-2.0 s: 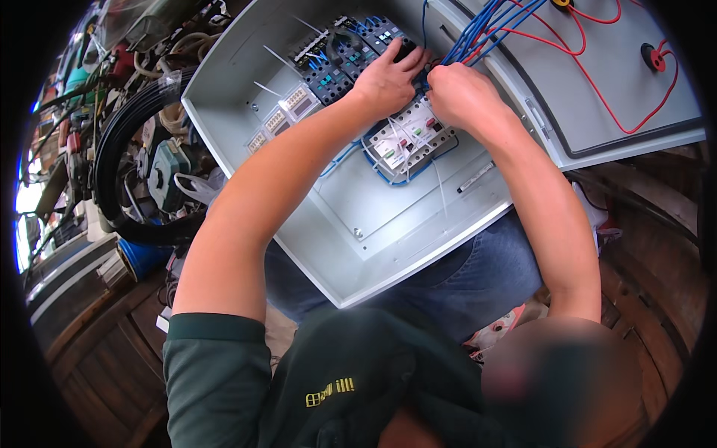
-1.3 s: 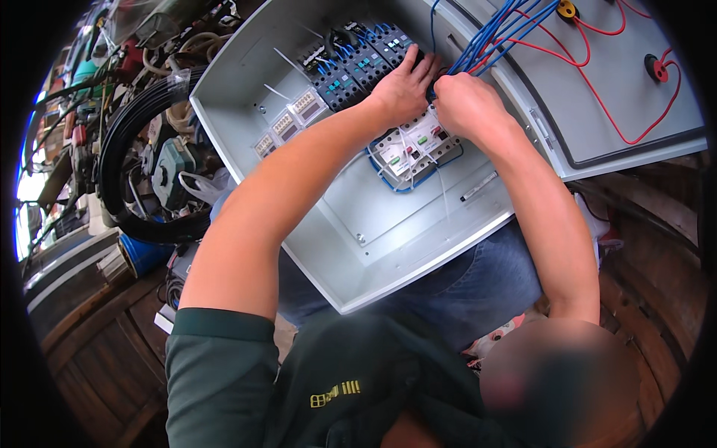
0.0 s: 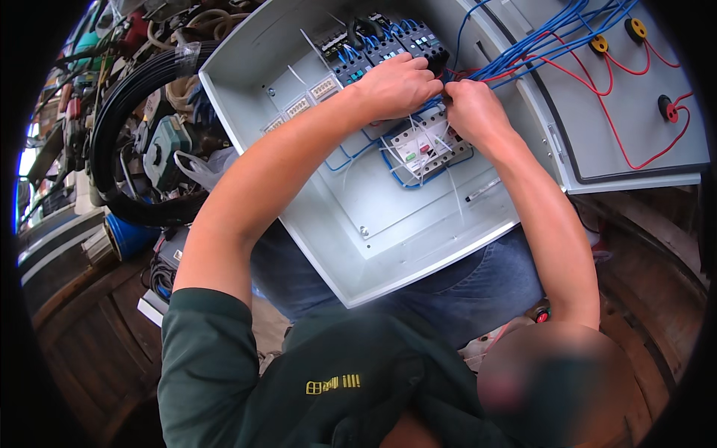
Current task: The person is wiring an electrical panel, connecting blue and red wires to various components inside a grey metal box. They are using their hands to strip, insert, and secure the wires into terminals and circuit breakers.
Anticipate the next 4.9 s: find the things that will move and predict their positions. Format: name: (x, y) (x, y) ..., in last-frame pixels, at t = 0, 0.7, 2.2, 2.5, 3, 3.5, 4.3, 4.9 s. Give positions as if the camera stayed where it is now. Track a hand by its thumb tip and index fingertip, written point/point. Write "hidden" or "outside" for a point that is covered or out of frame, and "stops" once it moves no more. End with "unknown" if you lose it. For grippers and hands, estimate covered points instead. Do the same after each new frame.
left hand: (418, 99)/(424, 94) (419, 76)/(439, 66) (431, 94)/(435, 92) (428, 94)/(431, 92) (428, 99)/(422, 96) (427, 100)/(412, 98) (419, 98)/(406, 98) (427, 94)/(419, 90)
right hand: (456, 106)/(451, 103) (442, 90)/(447, 91) (440, 93)/(444, 90) (439, 90)/(440, 79) (441, 88)/(439, 83) stops

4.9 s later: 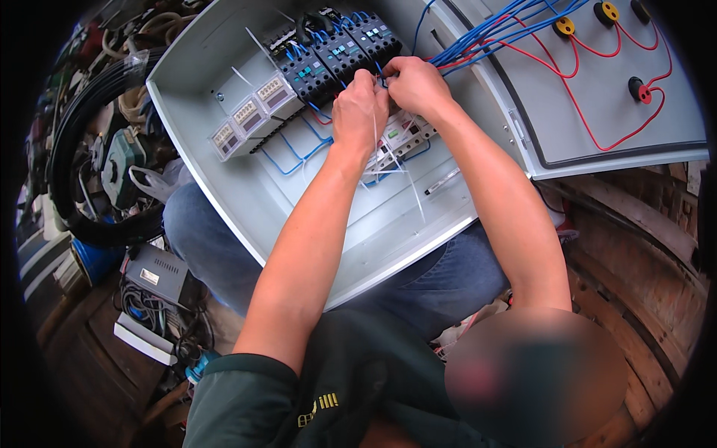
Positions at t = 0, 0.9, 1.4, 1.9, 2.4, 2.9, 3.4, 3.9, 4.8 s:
white cable tie: (383, 78) (388, 77) (395, 77) (402, 77) (409, 77) (412, 78) (412, 80) hidden hidden
left hand: (380, 86)/(372, 82) (377, 84)/(375, 79) (394, 75)/(402, 70) (403, 74)/(403, 69) (400, 74)/(402, 70) (399, 74)/(403, 70) (400, 75)/(403, 70) (400, 76)/(406, 73) (400, 78)/(410, 75)
right hand: (393, 84)/(388, 73) (399, 76)/(398, 71) (409, 79)/(412, 75) (417, 84)/(416, 79) (416, 78)/(413, 72) (416, 81)/(420, 72) (414, 81)/(419, 75) stops

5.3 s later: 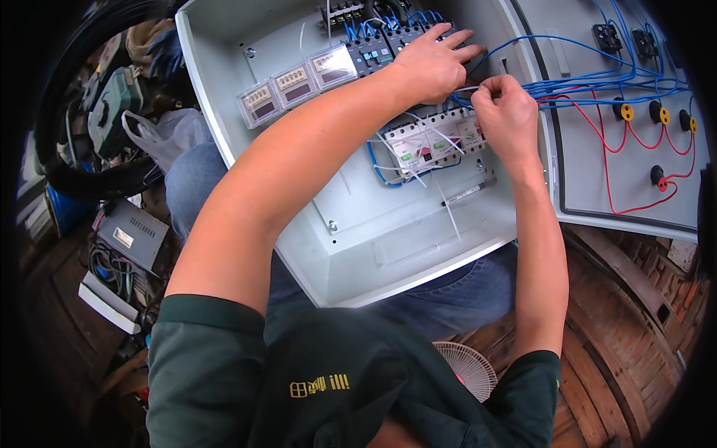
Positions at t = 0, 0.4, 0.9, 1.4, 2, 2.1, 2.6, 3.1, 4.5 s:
white cable tie: (469, 88) (468, 81) (471, 60) (441, 85) (407, 115) (409, 114) (406, 114) hidden hidden
left hand: (447, 83)/(449, 81) (448, 89)/(461, 69) (446, 88)/(469, 58) (436, 75)/(457, 63) (361, 151)/(379, 124) (360, 152)/(377, 123) (361, 152)/(381, 123) (363, 97)/(363, 77) outside
right hand: (481, 91)/(484, 91) (482, 71)/(478, 75) (491, 57)/(483, 57) (484, 54)/(480, 56) (431, 109)/(423, 106) (431, 104)/(424, 103) (428, 105)/(420, 107) (442, 100)/(440, 91) outside

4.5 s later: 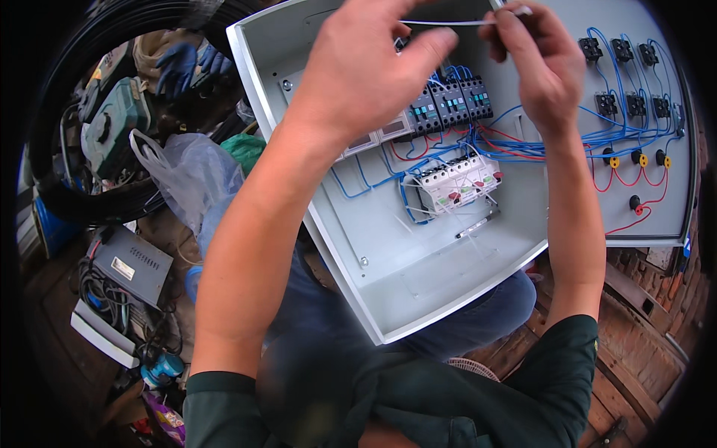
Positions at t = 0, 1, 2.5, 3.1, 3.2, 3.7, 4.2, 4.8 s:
white cable tie: (459, 22) (503, 150) (461, 157) (456, 143) stops
left hand: (443, 43)/(441, 8) (437, 130)/(435, 109) (428, 149)/(423, 143) (430, 144)/(426, 140) (430, 144)/(426, 140) (431, 142)/(441, 138) (432, 144)/(429, 138) (434, 139)/(437, 135)
right hand: (504, 24)/(490, 21) (502, 154)/(504, 148) (461, 166)/(457, 162) (467, 162)/(458, 159) (467, 161)/(458, 158) (466, 158)/(461, 155) (468, 156)/(458, 149) (464, 155)/(457, 151)

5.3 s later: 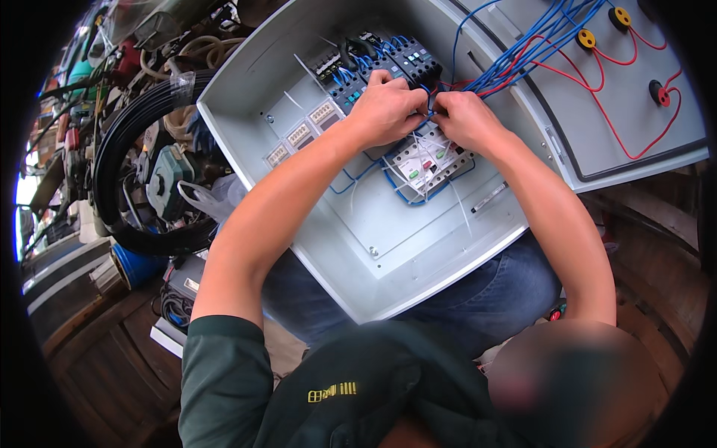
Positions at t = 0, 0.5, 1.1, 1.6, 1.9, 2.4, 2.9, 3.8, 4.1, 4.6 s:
white cable tie: (431, 113) (433, 114) (432, 115) (435, 111) (430, 112) (427, 111) (427, 103) (415, 107) (414, 120) (409, 123)
left hand: (419, 118)/(419, 114) (415, 112)/(416, 113) (419, 116)/(417, 113) (424, 112)/(421, 111) (422, 117)/(424, 111) (419, 115)/(421, 110) (415, 108)/(416, 98) (407, 121)/(413, 106) (406, 138)/(405, 128) (412, 125)/(409, 118)
right hand: (438, 119)/(441, 116) (438, 119)/(441, 113) (437, 119)/(442, 115) (440, 112)/(441, 111) (437, 113)/(438, 111) (431, 114)/(435, 110) (432, 114)/(438, 113) (422, 104)/(426, 107) (422, 98)/(419, 103) (431, 128)/(420, 119)

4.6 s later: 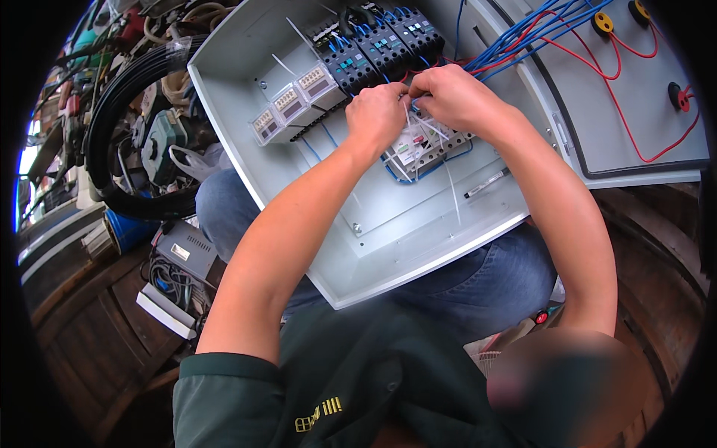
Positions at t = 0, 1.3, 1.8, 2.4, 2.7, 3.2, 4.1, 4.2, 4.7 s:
grey metal electrical box: (376, 138) (376, 138) (376, 138) (381, 115) (383, 118) (378, 112) (374, 110) (372, 114) (374, 119)
white cable tie: (406, 96) (399, 81) (389, 74) stops
left hand: (409, 99)/(407, 92) (410, 105)/(404, 95) (339, 56)/(342, 34) (268, 45)/(252, 25) (236, 76)/(198, 52) (221, 70)/(201, 46) (300, 40)/(311, 34) (308, 37)/(312, 34) (286, 42)/(281, 40)
right hand: (429, 103)/(417, 93) (425, 56)/(433, 45) (519, 165)/(524, 154) (556, 143)/(569, 127) (559, 148)/(567, 124) (557, 158)/(564, 136) (543, 171)/(547, 160) (542, 173)/(546, 162) (545, 166)/(548, 156)

